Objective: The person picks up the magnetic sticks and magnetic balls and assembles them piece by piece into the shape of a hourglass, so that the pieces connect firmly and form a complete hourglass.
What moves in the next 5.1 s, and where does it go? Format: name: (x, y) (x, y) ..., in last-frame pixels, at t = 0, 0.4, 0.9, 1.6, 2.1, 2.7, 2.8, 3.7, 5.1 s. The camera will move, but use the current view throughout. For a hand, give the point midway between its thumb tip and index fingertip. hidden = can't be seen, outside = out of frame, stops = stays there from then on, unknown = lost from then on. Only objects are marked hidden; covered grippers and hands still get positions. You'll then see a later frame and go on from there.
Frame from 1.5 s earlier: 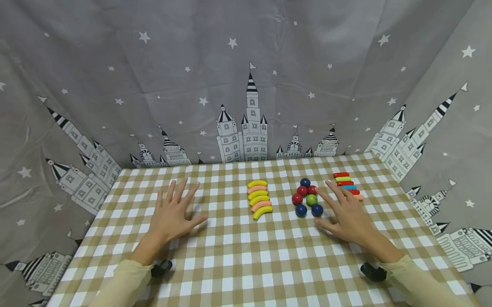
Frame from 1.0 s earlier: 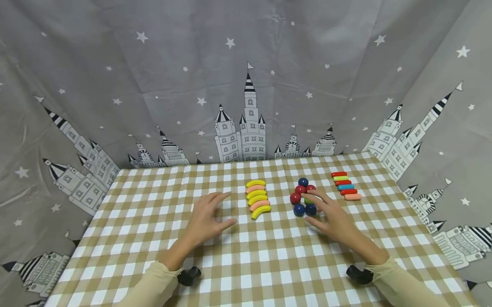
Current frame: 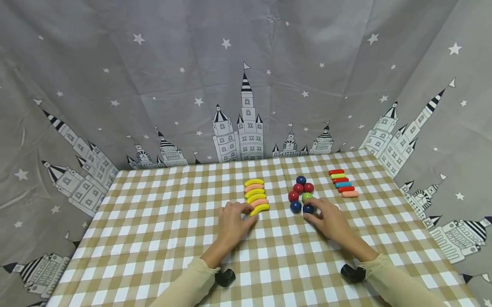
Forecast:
yellow curved magnetic stick: (259, 208) (254, 215) (250, 219) (246, 222) (245, 225) (244, 226) (244, 227) (238, 235) (237, 238)
dark blue magnetic ball: (308, 209) (311, 211) (309, 214) (277, 225) (259, 221) (256, 221) (255, 221) (245, 222) (244, 221)
left hand: (247, 211) (240, 219) (244, 217) (239, 223) (238, 225) (240, 224) (239, 225) (231, 229) (238, 220)
right hand: (294, 210) (298, 210) (298, 214) (267, 224) (250, 221) (245, 220) (244, 220) (249, 205) (247, 209)

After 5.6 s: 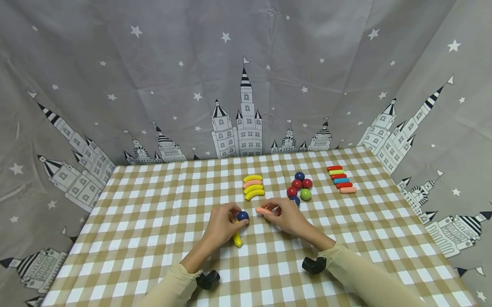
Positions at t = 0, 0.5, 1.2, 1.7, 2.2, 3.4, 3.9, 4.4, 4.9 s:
yellow curved magnetic stick: (236, 235) (241, 237) (240, 237) (241, 237) (242, 239) (242, 238) (242, 238) (244, 241) (248, 241)
pink curved magnetic stick: (265, 211) (262, 213) (259, 212) (260, 213) (259, 214) (260, 213) (260, 213) (259, 214) (255, 213)
right hand: (252, 211) (247, 213) (245, 211) (245, 211) (257, 210) (284, 203) stops

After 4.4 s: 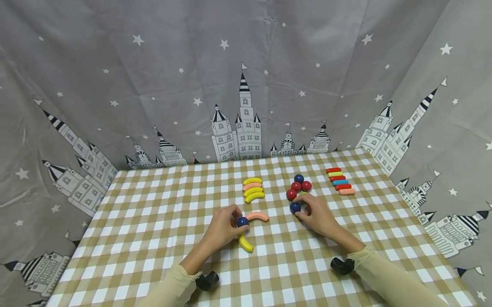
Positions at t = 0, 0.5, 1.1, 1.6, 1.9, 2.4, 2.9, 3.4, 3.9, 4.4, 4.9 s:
yellow curved magnetic stick: (244, 243) (248, 243) (248, 243) (249, 243) (253, 247) (254, 249) (255, 249) (256, 250) stops
dark blue magnetic ball: (242, 223) (242, 225) (242, 229) (242, 232) (243, 234) (242, 236) (243, 237) (243, 238) (242, 241) (241, 242) (239, 246)
pink curved magnetic stick: (258, 216) (255, 215) (256, 215) (255, 215) (250, 216) (248, 218) (249, 218) (249, 218) (246, 221) (245, 222) (238, 230)
dark blue magnetic ball: (295, 207) (296, 208) (286, 218) (282, 220) (278, 218) (268, 215) (263, 215) (263, 215) (260, 217) (258, 217) (249, 217)
left hand: (236, 222) (237, 223) (251, 211) (252, 212) (248, 214) (245, 214) (246, 214) (249, 215) (246, 218) (251, 216) (244, 216)
right hand: (284, 208) (284, 209) (275, 218) (272, 220) (268, 218) (258, 214) (253, 214) (254, 214) (263, 212) (259, 204) (248, 196)

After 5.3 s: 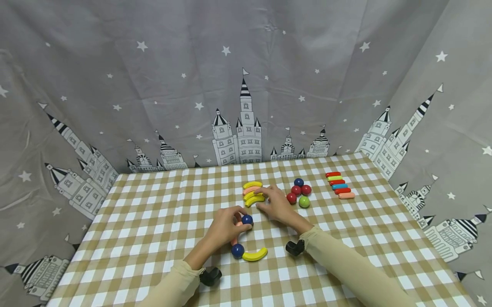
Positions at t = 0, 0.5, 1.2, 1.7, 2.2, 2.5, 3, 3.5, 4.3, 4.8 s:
yellow curved magnetic stick: (255, 256) (255, 256) (256, 256) (256, 257) (263, 257) (265, 256) (270, 253) (272, 253) stops
dark blue magnetic ball: (238, 251) (238, 251) (237, 251) (238, 252) (245, 253) (247, 253) (252, 254) (254, 255) stops
pink curved magnetic stick: (235, 235) (235, 235) (234, 235) (234, 235) (240, 237) (241, 237) (244, 238) stops
yellow curved magnetic stick: (254, 199) (255, 202) (260, 203) (263, 207) (270, 215) (269, 217) stops
right hand: (246, 199) (247, 203) (249, 202) (251, 208) (259, 216) (259, 217) (255, 219) (255, 218) (265, 212) (287, 203)

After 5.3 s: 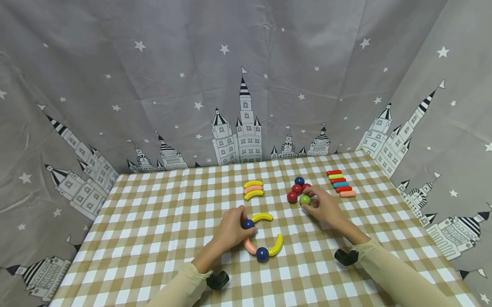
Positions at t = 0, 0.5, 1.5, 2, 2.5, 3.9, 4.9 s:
yellow curved magnetic stick: (278, 246) (278, 246) (278, 246) (281, 243) (280, 241) (282, 240) (283, 237)
dark blue magnetic ball: (262, 254) (263, 254) (263, 255) (269, 255) (271, 256) (277, 256) (278, 255)
pink curved magnetic stick: (248, 244) (248, 244) (248, 243) (251, 249) (253, 253) (258, 256) (259, 257)
dark blue magnetic ball: (248, 225) (247, 225) hidden hidden (246, 237) (248, 241) (247, 242)
yellow curved magnetic stick: (262, 217) (262, 216) (263, 215) (257, 217) (253, 219) stops
green magnetic ball: (305, 200) (305, 201) (303, 203) (304, 203) (300, 205) (266, 218) (265, 218)
left hand: (244, 224) (244, 223) (259, 214) (253, 216) (248, 217) (246, 219) (246, 220)
right hand: (293, 199) (293, 200) (292, 201) (292, 202) (288, 204) (254, 216) (269, 231)

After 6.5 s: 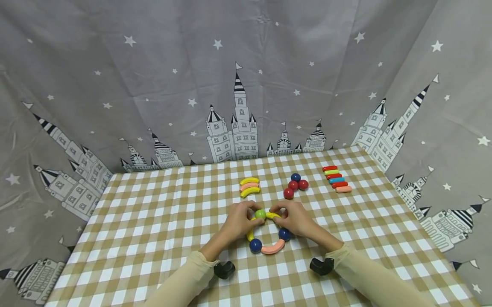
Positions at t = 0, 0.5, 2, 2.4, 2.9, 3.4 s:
yellow curved magnetic stick: (275, 218) (275, 217) (266, 203) stops
dark blue magnetic ball: (284, 234) (285, 232) (280, 210) stops
pink curved magnetic stick: (274, 248) (275, 247) (282, 226) stops
dark blue magnetic ball: (255, 246) (257, 245) (268, 235) stops
left hand: (253, 214) (254, 213) (245, 209) stops
right hand: (262, 215) (262, 214) (270, 208) (271, 208) (296, 200) (326, 190)

